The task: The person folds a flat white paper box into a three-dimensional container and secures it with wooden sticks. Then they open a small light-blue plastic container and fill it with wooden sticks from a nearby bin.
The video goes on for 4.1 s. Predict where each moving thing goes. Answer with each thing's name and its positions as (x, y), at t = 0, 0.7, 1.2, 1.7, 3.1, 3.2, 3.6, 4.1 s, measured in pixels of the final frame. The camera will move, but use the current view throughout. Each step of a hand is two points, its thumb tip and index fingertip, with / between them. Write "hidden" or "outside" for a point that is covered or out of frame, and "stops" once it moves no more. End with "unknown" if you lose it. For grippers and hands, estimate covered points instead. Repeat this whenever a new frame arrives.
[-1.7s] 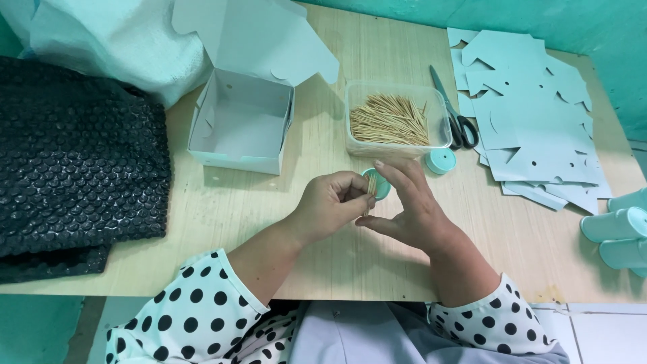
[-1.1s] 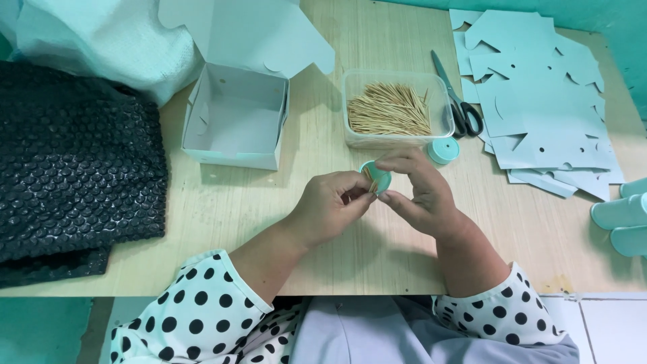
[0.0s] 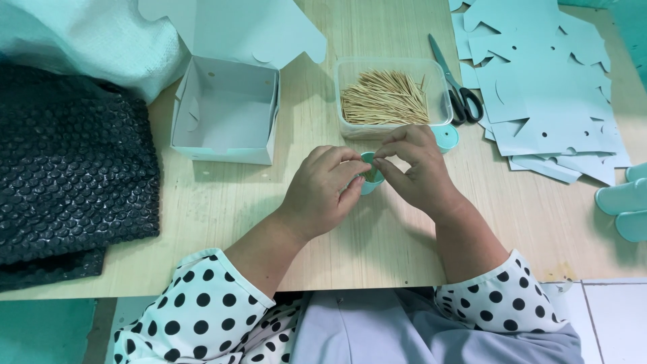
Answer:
bunch of wooden toothpicks: hidden hidden hidden hidden (371, 66) (369, 64) (372, 99) (369, 181)
left hand: (362, 178)/(367, 170) (358, 166)/(361, 160) (374, 96)/(382, 90) (374, 91)/(379, 89) (373, 65)/(380, 73) (370, 64)/(377, 72) (377, 96)/(378, 107) (375, 183)/(375, 184)
right hand: (376, 159)/(377, 156) (413, 107)/(410, 101) (396, 104)/(396, 97) (394, 100)/(397, 96) (398, 92)/(395, 92) (401, 91)/(398, 89) (385, 139)/(400, 85) (359, 225)/(364, 157)

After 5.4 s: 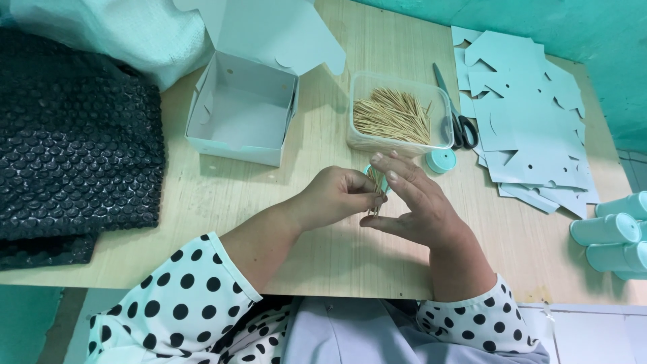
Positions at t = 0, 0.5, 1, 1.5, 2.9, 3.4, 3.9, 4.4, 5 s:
bunch of wooden toothpicks: (376, 191) (377, 189) (379, 184) (388, 179) hidden hidden hidden hidden hidden
left hand: (385, 197)/(383, 200) (382, 197)/(383, 202) (379, 199)/(381, 203) (381, 183)/(384, 175) (391, 151)/(392, 153) (389, 108)/(381, 123) (393, 103)/(394, 106) (404, 85)/(412, 87) (415, 104)/(417, 101)
right hand: (359, 219)/(381, 173) (363, 233)/(396, 160) (387, 186)/(382, 176) (411, 167)/(411, 167) (411, 127)/(409, 119) (399, 124)/(403, 120) (416, 109)/(413, 108) (407, 111)/(403, 106) (413, 110)/(424, 104)

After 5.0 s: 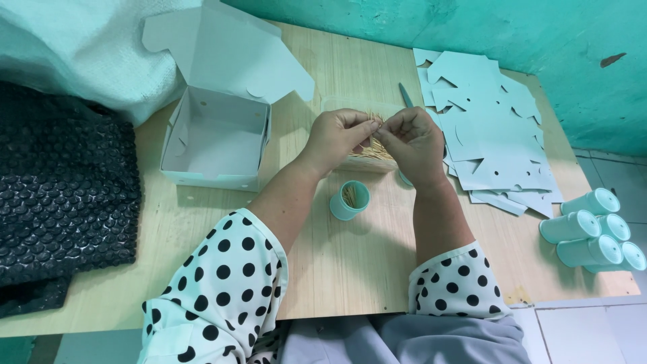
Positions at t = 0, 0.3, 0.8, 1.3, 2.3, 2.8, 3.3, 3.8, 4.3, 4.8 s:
bunch of wooden toothpicks: (375, 125) (369, 129) (369, 134) (371, 138) (348, 197) hidden hidden hidden hidden hidden
bunch of wooden toothpicks: hidden hidden hidden hidden hidden hidden hidden hidden (368, 126) (371, 111)
left hand: (376, 125)/(379, 122) (372, 120)/(376, 124) (379, 128)/(375, 136) (381, 139)/(378, 143) (342, 180)/(347, 176) (352, 179)/(354, 178) (351, 128)/(355, 130) (349, 125)/(351, 133) (359, 125)/(359, 123) (374, 115)/(375, 115)
right hand: (376, 131)/(385, 125) (368, 140)/(381, 129) (364, 165)/(375, 106) (365, 169)/(379, 112) (364, 183)/(367, 180) (375, 169)/(375, 164) (370, 137)/(371, 132) (370, 143)/(373, 139) (381, 129)/(380, 125) (373, 123)/(370, 124)

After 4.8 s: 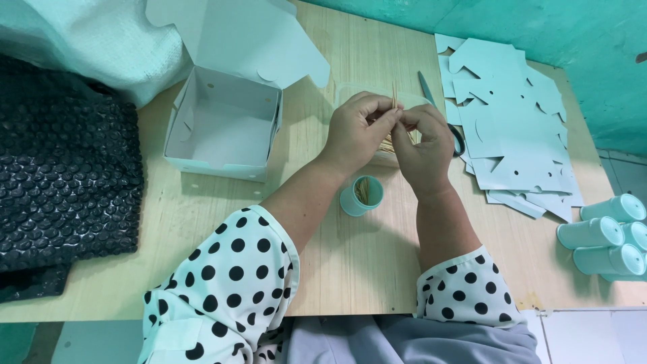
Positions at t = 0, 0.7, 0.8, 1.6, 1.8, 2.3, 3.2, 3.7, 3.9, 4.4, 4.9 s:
bunch of wooden toothpicks: (394, 104) (383, 108) (389, 115) (394, 147) (379, 184) (380, 198) (371, 195) hidden hidden hidden hidden
left hand: (399, 109)/(400, 109) (387, 106)/(389, 113) (390, 117)/(391, 123) (402, 147)/(404, 148) (374, 186)/(378, 186) (378, 201)/(380, 202) (361, 187)/(374, 183) (364, 179)/(374, 174) (381, 139)/(392, 136) (376, 122)/(382, 121) (378, 110)/(386, 100)
right hand: (395, 118)/(392, 119) (377, 142)/(402, 104) (371, 153)/(407, 93) (368, 173)/(399, 126) (380, 218)/(407, 156) (386, 200)/(387, 192) (380, 180)/(382, 178) (391, 157)/(391, 153) (396, 132)/(394, 128) (387, 136)/(389, 130) (399, 125)/(396, 121)

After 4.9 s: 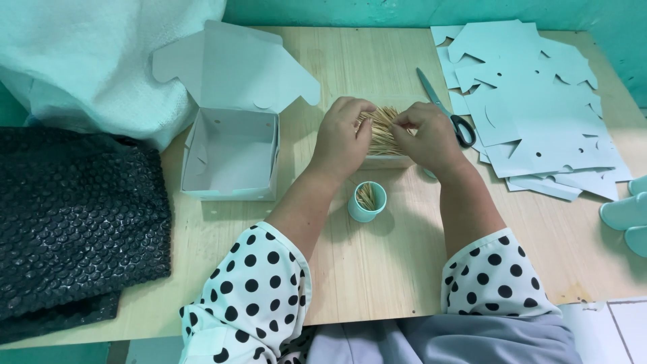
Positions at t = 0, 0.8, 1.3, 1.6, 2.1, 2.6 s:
bunch of wooden toothpicks: (380, 118) (386, 115) (375, 109) (363, 104) (360, 102) (367, 109)
left hand: (367, 119)/(374, 108) (390, 117)/(392, 112) (377, 106)/(382, 108) (365, 99)/(369, 103) (361, 96)/(366, 102) (367, 102)/(370, 107)

